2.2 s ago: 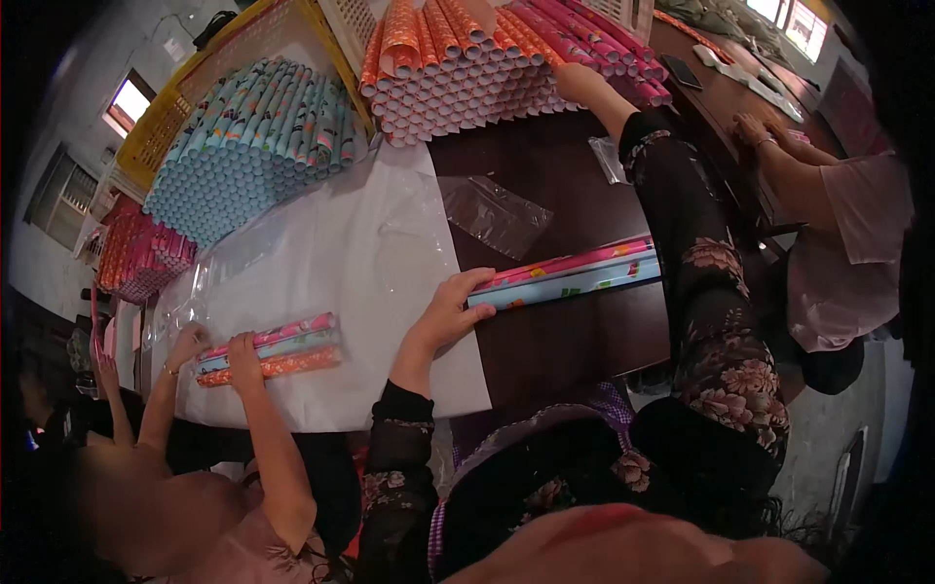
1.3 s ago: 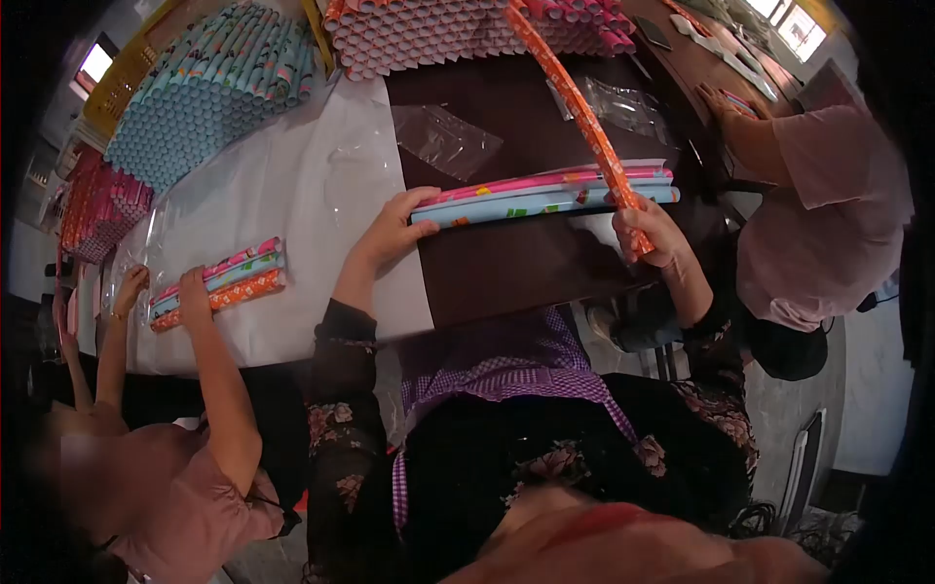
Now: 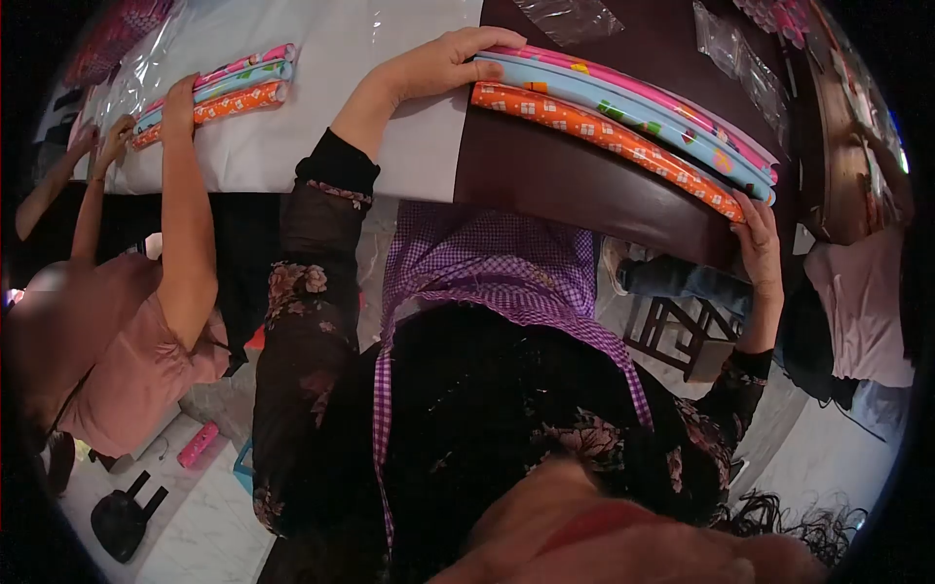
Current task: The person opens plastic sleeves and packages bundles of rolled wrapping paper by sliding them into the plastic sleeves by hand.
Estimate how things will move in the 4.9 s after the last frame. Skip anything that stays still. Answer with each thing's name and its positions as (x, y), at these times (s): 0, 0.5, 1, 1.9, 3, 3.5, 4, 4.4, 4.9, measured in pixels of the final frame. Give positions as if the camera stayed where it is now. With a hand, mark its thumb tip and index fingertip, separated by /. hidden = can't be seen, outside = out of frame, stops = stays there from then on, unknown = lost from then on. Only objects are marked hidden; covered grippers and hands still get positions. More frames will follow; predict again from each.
bundle of pink and blue wrapping paper rolls: (640, 111) (639, 105) (643, 112) (653, 106) (664, 115) (664, 117) (669, 120) stops
orange patterned wrapping paper roll: (621, 142) (622, 137) (626, 138) (640, 129) (648, 133) (648, 135) (653, 138) (654, 137) (661, 145)
left hand: (504, 75)/(525, 42) (506, 87)/(526, 44) (498, 97)/(530, 46) (496, 75)/(518, 36) (470, 57)/(473, 43) (463, 58)/(467, 40) (470, 58)/(474, 45) (485, 26)/(488, 22) (539, 59)/(541, 46)
right hand: (735, 227)/(735, 191) (741, 212)/(747, 193) (740, 208)/(750, 188) (585, 131)/(590, 58) (582, 132)/(597, 56) stops

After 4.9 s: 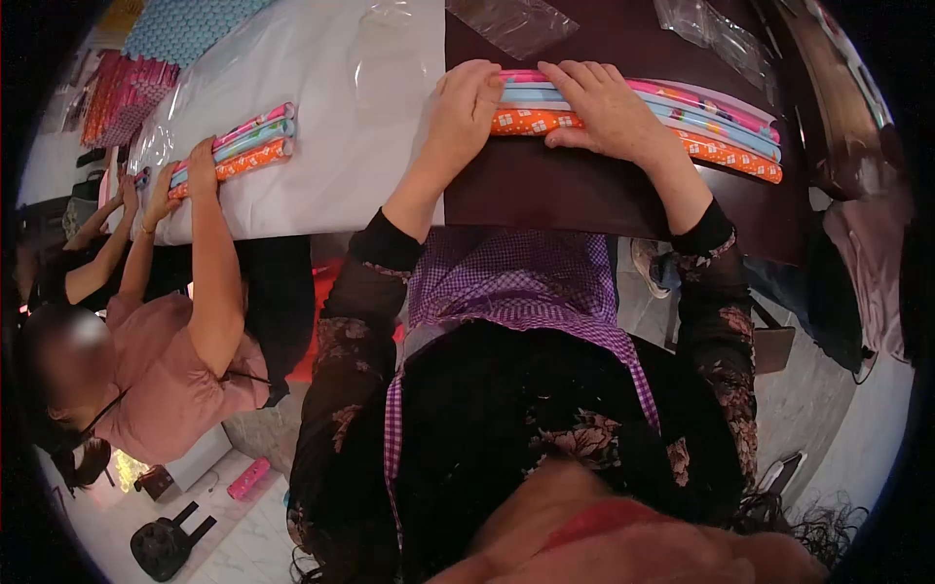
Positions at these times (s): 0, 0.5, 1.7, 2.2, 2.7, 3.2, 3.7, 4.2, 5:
bundle of pink and blue wrapping paper rolls: (643, 104) (661, 110) (667, 116) (677, 112) (690, 105) (695, 100) (684, 107) (677, 105) (667, 91)
orange patterned wrapping paper roll: (634, 131) (650, 138) (659, 138) (666, 133) (677, 123) (681, 114) (671, 128) (668, 124) (658, 119)
clear plastic sleeve: (460, 9) (460, 9) outside outside (437, 20) (438, 25) (438, 16) (430, 11) hidden
left hand: (495, 77)/(498, 64) (508, 63)/(502, 51) (536, 35)/(511, 14) (506, 43)/(497, 35) (499, 71)/(488, 67) (514, 80)/(506, 72) (513, 69)/(515, 62) (499, 52)/(494, 64) unknown
right hand: (550, 136)/(547, 63) (549, 134)/(533, 72) (578, 124)/(560, 66) (588, 112)/(575, 56) (605, 92)/(601, 36) (613, 84)/(612, 26) (595, 105)/(583, 46) (594, 105)/(579, 50) (597, 113)/(574, 52)

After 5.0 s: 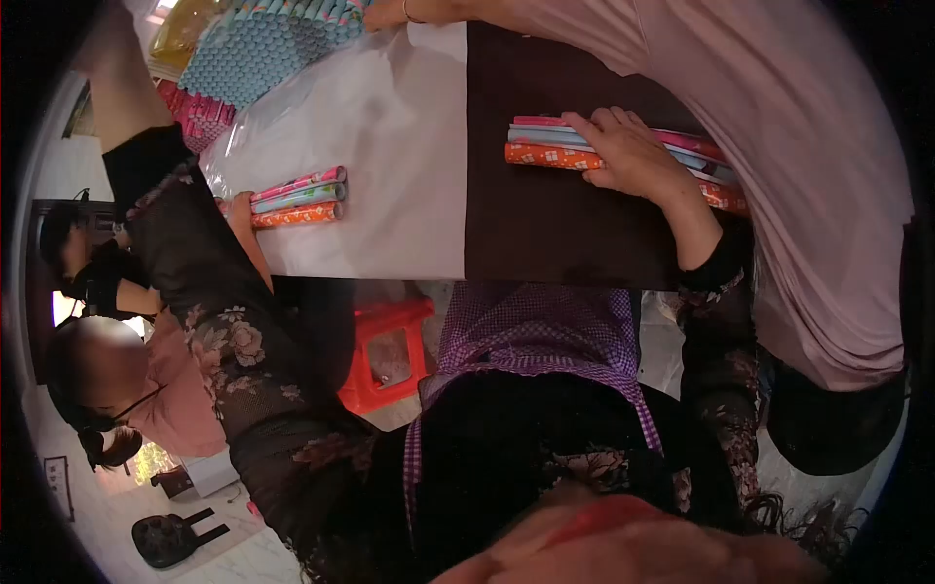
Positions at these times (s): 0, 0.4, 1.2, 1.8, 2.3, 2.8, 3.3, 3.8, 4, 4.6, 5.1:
bundle of pink and blue wrapping paper rolls: (660, 142) (659, 141) (671, 148) (669, 150) (668, 156) (673, 158) (676, 154) (680, 150) (683, 147) (686, 145) (689, 140)
orange patterned wrapping paper roll: (654, 171) (653, 171) (665, 176) (663, 180) (660, 179) (663, 179) (665, 172) (671, 171) (673, 168) (676, 168) (680, 160)
clear plastic sleeve: (183, 36) (334, 109) (458, 165) (236, 110) (353, 148) (400, 152) (465, 178) (218, 115) (262, 121) (403, 128) (416, 126)
right hand: (597, 172)/(570, 116) (593, 169)/(567, 115) (594, 172)/(568, 116) (595, 175)/(568, 119) (593, 166)/(573, 115) (598, 152)/(584, 102) (601, 149)/(589, 99) (602, 151)/(590, 98) (604, 151)/(591, 97) (609, 144)/(595, 93) (614, 141)/(600, 89)

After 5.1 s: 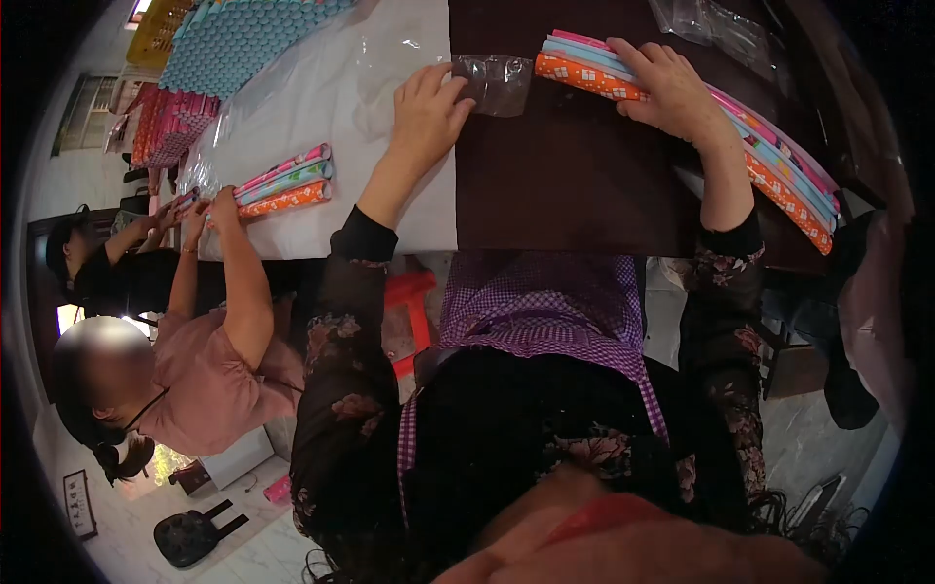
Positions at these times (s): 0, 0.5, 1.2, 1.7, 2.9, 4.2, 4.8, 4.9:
bundle of pink and blue wrapping paper rolls: (716, 102) (714, 103) (719, 102) (718, 101) (697, 106) stops
orange patterned wrapping paper roll: (706, 124) (705, 125) (709, 125) (706, 123) (688, 131) stops
left hand: (469, 99)/(462, 79) (522, 101)/(501, 91) (516, 88)/(502, 88) (507, 88)/(503, 83) (512, 94)/(508, 106) (503, 120)/(508, 43) (517, 109)/(498, 34) (518, 107)/(482, 42)
right hand: (629, 97)/(613, 39) (626, 103)/(608, 41) (630, 96)/(613, 38) (626, 100)/(608, 40) (611, 116)/(585, 62) (597, 115)/(571, 63) stops

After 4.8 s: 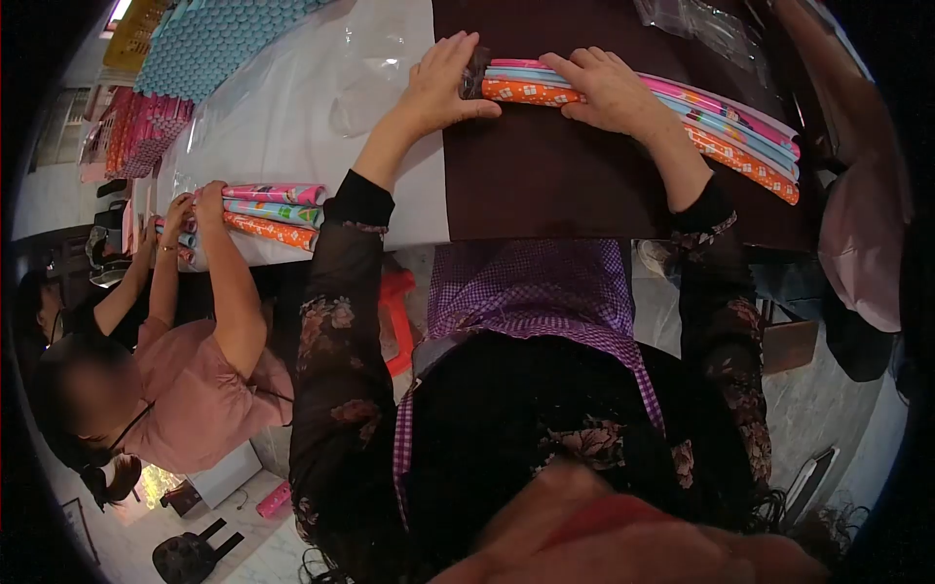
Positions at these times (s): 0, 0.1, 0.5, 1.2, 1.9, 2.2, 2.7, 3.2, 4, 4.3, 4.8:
left hand: (494, 105)/(477, 37) (495, 102)/(463, 44) (494, 102)/(471, 94) (466, 85)/(470, 85) (461, 88)/(464, 89) (468, 88)/(470, 86) (469, 81)/(466, 80) (466, 87)/(457, 70) (475, 95)/(476, 89) (479, 90)/(481, 91) (481, 91)/(484, 72)
right hand: (567, 104)/(544, 57) (568, 104)/(544, 57) (568, 103)/(544, 56) (564, 105)/(537, 57) (574, 85)/(554, 40) (568, 88)/(546, 39) (565, 106)/(540, 61) (565, 108)/(537, 63) (567, 106)/(536, 59) (572, 113)/(540, 72) (569, 107)/(542, 64)

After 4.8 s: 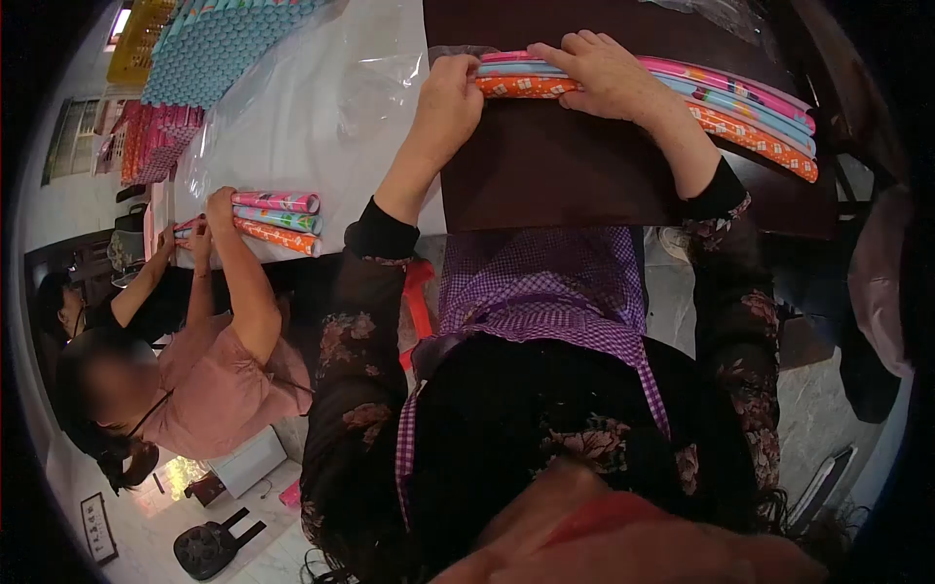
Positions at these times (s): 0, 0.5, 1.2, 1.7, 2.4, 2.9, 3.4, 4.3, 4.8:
bundle of pink and blue wrapping paper rolls: (657, 77) (658, 75) (654, 78) (644, 84) (640, 83) (635, 83) (629, 88) (636, 92) (653, 94)
orange patterned wrapping paper roll: (654, 102) (655, 100) (652, 105) (644, 111) (637, 110) (634, 111) (621, 116) (627, 120) (630, 119)
clear plastic sleeve: (373, 79) (368, 77) (363, 95) (362, 127) (347, 113) (355, 116) (363, 116) (389, 110) (408, 89)
left hand: (472, 80)/(474, 61) (473, 74)/(472, 32) (485, 103)/(452, 34) (498, 124)/(492, 63) (483, 135)/(479, 43) (509, 131)/(501, 76) (514, 124)/(512, 65) (580, 139)/(590, 52) (348, 54)/(331, 69)
right hand: (566, 90)/(534, 48) (557, 86)/(526, 43) (557, 94)/(525, 53) (557, 108)/(520, 69) (556, 112)/(527, 62) (552, 114)/(524, 65) (710, 159)/(700, 79) (729, 168)/(719, 95) (729, 168)/(719, 95)

